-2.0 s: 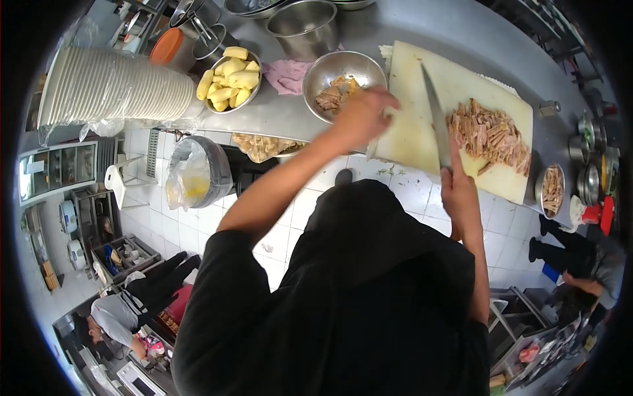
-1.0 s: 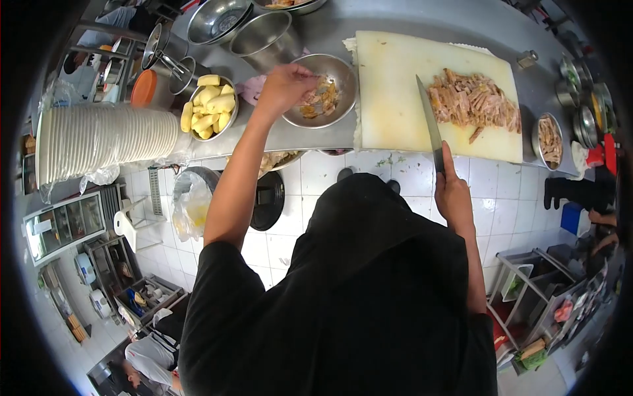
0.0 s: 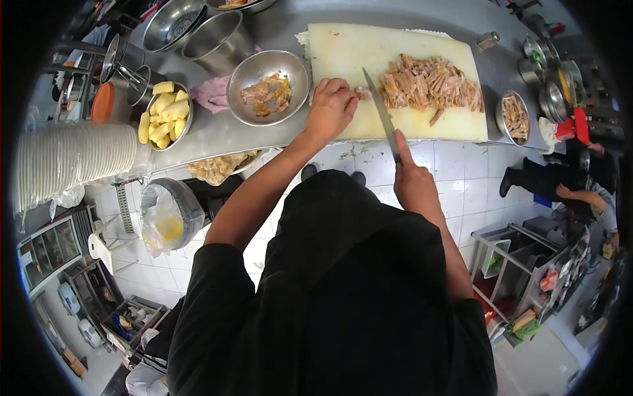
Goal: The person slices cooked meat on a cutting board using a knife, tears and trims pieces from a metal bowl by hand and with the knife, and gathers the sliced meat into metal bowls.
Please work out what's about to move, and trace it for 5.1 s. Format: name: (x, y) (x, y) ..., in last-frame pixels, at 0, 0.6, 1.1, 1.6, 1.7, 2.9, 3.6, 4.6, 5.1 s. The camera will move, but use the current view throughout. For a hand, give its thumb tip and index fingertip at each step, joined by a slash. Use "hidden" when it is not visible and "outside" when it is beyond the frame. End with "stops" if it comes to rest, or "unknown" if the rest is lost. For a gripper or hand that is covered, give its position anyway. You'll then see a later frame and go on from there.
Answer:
small piece of cooked meat: hidden hidden hidden hidden hidden hidden (350, 63) (365, 92) (365, 95)
left hand: (353, 99)/(354, 95) (355, 101)/(355, 98) (351, 101)/(350, 98) (353, 103)/(351, 94) (351, 100)/(349, 91) (266, 95)/(268, 83) (349, 71)/(349, 63) (364, 102)/(362, 90) (361, 102)/(357, 93)
right hand: (401, 168)/(403, 131) (398, 169)/(400, 134) (399, 171)/(401, 132) (401, 177)/(402, 138) (398, 182)/(399, 144) (394, 166)/(397, 131) (405, 161)/(410, 125) (397, 170)/(396, 133) (402, 170)/(404, 134)

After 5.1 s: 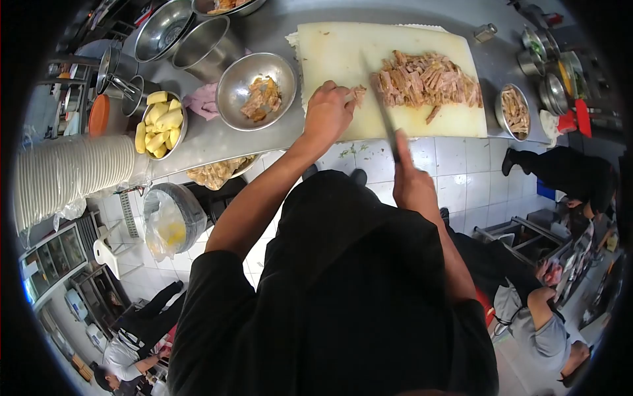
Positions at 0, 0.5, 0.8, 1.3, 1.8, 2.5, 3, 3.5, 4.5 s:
chef's knife with orange handle: (386, 119) (386, 122) (391, 127) (391, 127) (395, 129) (392, 130) (384, 128) (384, 119) (367, 136)
flat pink piece of cooked meat: hidden hidden hidden hidden (229, 69) (357, 99) (357, 99) (360, 96) (355, 96)
left hand: (353, 103)/(349, 93) (356, 103)/(357, 92) (259, 107)/(247, 96) (261, 102)/(251, 91) (236, 68)/(239, 62) (339, 110)/(343, 95) (349, 93)/(351, 86) (352, 92)/(351, 89) (264, 101)/(258, 95)
right hand: (397, 171)/(398, 134) (403, 174)/(405, 135) (406, 174)/(408, 138) (406, 183)/(409, 141) (404, 184)/(407, 141) (402, 176)/(406, 139) (403, 173)/(401, 136) (401, 168)/(400, 131) (393, 183)/(389, 145)

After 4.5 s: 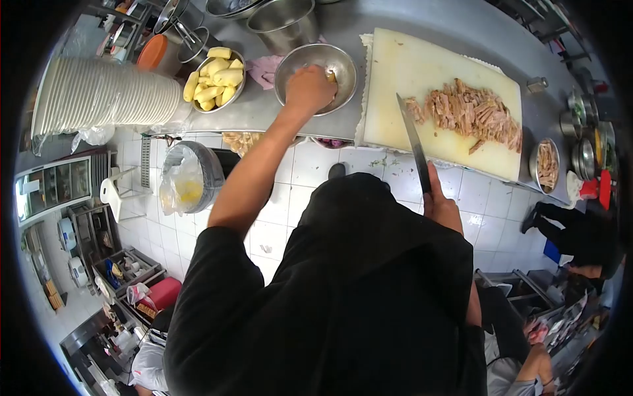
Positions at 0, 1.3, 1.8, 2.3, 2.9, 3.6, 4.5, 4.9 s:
chef's knife with orange handle: (416, 148) (433, 148) (434, 152) (431, 153) (430, 150) (423, 144) (428, 148) (432, 147)
browned meat skin scrap: hidden (389, 56) (406, 90) (405, 81) outside hidden hidden hidden
left hand: (329, 88)/(323, 80) (391, 62)/(383, 58) (408, 108)/(396, 90) (402, 88)/(400, 82) outside (309, 78)/(307, 58) (323, 74)/(323, 68) (341, 63)/(345, 59)
right hand: (428, 198)/(435, 163) (436, 195)/(447, 163) (436, 197)/(448, 163) (431, 197)/(442, 163) (430, 198)/(442, 165) (426, 193)/(436, 158) (427, 194)/(439, 159) (432, 196)/(445, 162)

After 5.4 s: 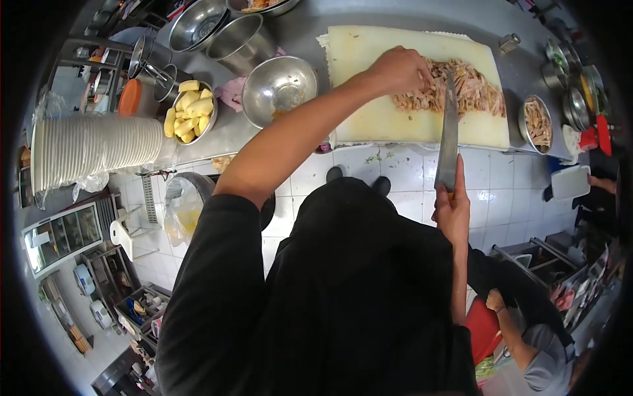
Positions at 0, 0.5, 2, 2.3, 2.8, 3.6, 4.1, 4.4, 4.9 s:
chef's knife with orange handle: (449, 139) (403, 140) (424, 138) (451, 147) (441, 135) (372, 92) (362, 81) (367, 95) (367, 95)
shallow steel mixing bowl: (280, 93) (280, 93) (280, 93) (280, 93) (280, 93) (286, 90) (293, 76) (331, 20) (383, 0)
left hand: (420, 87)/(426, 75) (277, 141)/(285, 110) (354, 81)/(350, 75) (435, 71)/(431, 61) (275, 66)/(269, 55) (265, 116)/(261, 113) (264, 107)/(261, 103) (295, 47)/(291, 43) (369, 4)/(365, 8)
right hand: (442, 189)/(459, 157) (417, 195)/(421, 157) (417, 188)/(436, 155) (438, 192)/(461, 163) (435, 185)/(453, 152) (376, 133)/(386, 100) (375, 112)/(386, 84) (428, 140)/(443, 122) (395, 158)/(405, 136)

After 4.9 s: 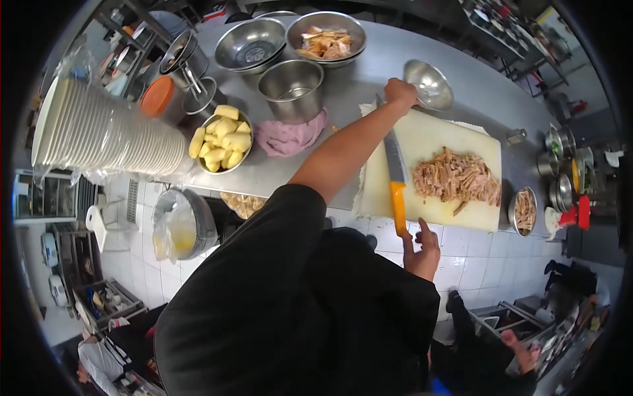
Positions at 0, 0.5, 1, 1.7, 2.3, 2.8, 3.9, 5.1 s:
chef's knife with orange handle: (396, 173) (373, 156) (332, 150) stops
deep steel pot: (292, 90) (292, 90) (298, 88) (415, 236) (445, 246) (448, 243) (436, 238) (432, 237)
pile of sliced cooked meat: (456, 179) (456, 179) (456, 179) (456, 179) (452, 176) (450, 175) (449, 189) (438, 180)
left hand: (416, 87)/(410, 89) (275, 87)/(263, 94) (276, 89)/(273, 92) (382, 254)/(383, 248) (435, 254)/(431, 253) (439, 258)/(440, 256) (431, 253)/(430, 248) (425, 251)/(423, 249)
right hand: (408, 236)/(421, 220) (367, 201)/(376, 175) (327, 197)/(336, 173) (485, 176)/(500, 171) (473, 183)/(481, 166) (447, 257)/(454, 244) (461, 224)/(469, 200) (443, 185)/(445, 165)

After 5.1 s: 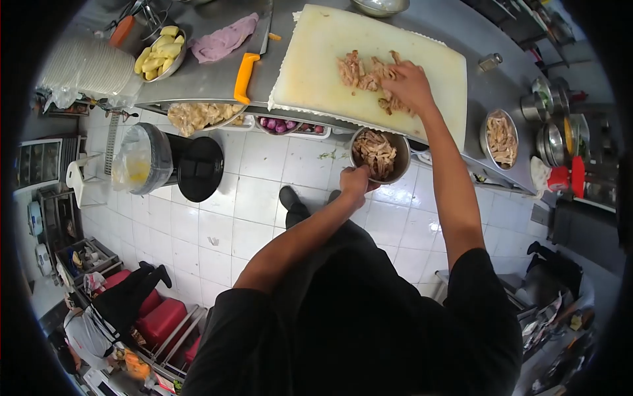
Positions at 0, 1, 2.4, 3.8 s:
deep steel pot: (380, 154) (362, 153) (363, 176) (406, 78)
small steel bowl of meat strips: (500, 139) (500, 139) (500, 139) (485, 71)
pile of sliced cooked meat: (376, 77) (362, 153) (363, 175) (408, 76)
left hand: (368, 168)/(368, 168) (345, 170)/(345, 169) (345, 188)/(343, 190) (390, 93)/(383, 99)
right hand: (383, 84)/(389, 67) (340, 69)/(346, 61) (397, 200)/(398, 198) (511, 108)/(512, 110)

